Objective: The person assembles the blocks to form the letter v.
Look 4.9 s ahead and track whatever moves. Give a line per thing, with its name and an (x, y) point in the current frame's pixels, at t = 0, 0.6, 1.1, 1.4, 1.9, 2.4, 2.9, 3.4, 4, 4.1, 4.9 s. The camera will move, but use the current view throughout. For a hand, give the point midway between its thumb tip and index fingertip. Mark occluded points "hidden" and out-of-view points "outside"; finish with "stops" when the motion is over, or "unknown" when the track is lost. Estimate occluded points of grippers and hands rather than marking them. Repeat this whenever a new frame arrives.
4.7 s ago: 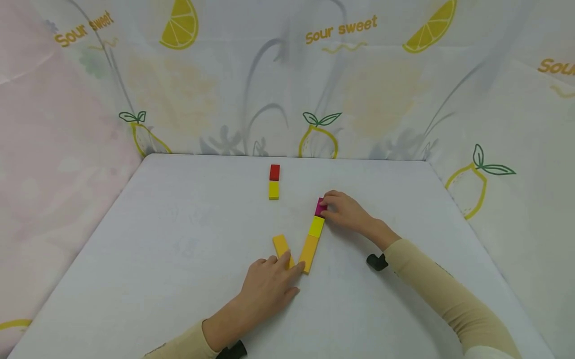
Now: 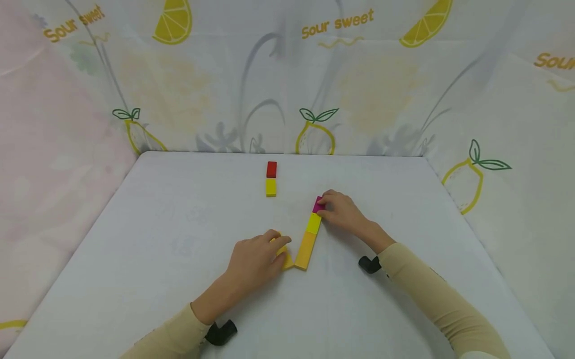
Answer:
yellow block: (270, 186) (270, 186) (270, 186) (270, 186) (271, 187) (271, 187) (272, 187) (272, 187) (269, 189) (269, 190) (268, 200)
left hand: (282, 250) (266, 222) (262, 208) (263, 200) (265, 188) (267, 189) (267, 190) (267, 189) (264, 192) (264, 194) (263, 204)

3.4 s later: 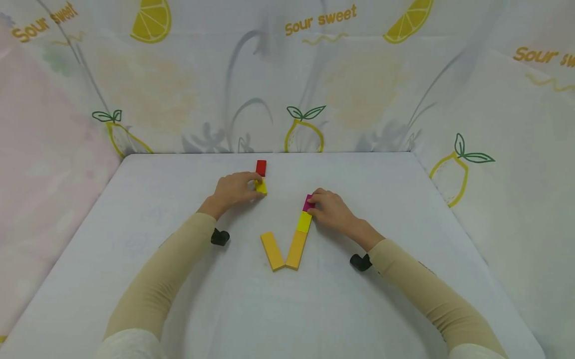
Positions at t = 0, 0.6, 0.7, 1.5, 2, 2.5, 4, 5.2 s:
yellow block: (261, 186) (258, 189) (258, 190) (257, 200) (260, 207) (261, 214) (262, 220) (262, 222)
left hand: (256, 189) (253, 193) (253, 194) (252, 204) (255, 211) (254, 219) (256, 225) (256, 227)

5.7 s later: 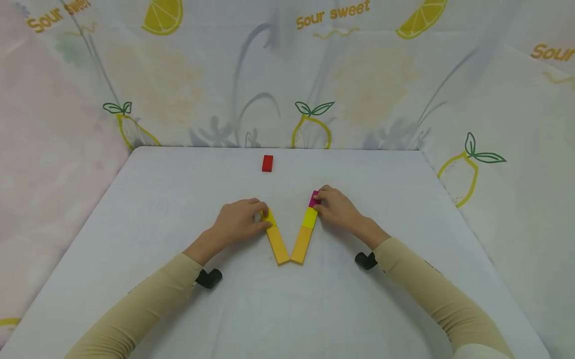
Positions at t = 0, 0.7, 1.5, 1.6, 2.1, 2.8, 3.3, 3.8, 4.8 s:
left hand: (262, 223) (262, 222) (257, 198) (257, 195) (256, 183) (254, 172) (255, 167) (260, 164) (265, 167)

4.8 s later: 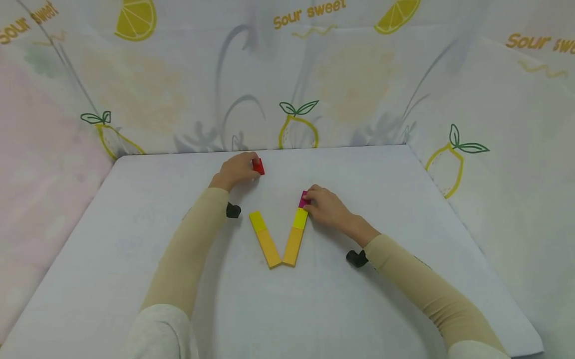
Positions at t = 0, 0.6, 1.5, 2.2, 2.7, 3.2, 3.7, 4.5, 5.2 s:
red block: (258, 167) (259, 168) (256, 167) (253, 175) (251, 181) (248, 189) (249, 192) (249, 201) (250, 203)
left hand: (252, 170) (253, 171) (252, 172) (249, 180) (246, 187) (243, 194) (243, 199) (243, 207) (243, 206)

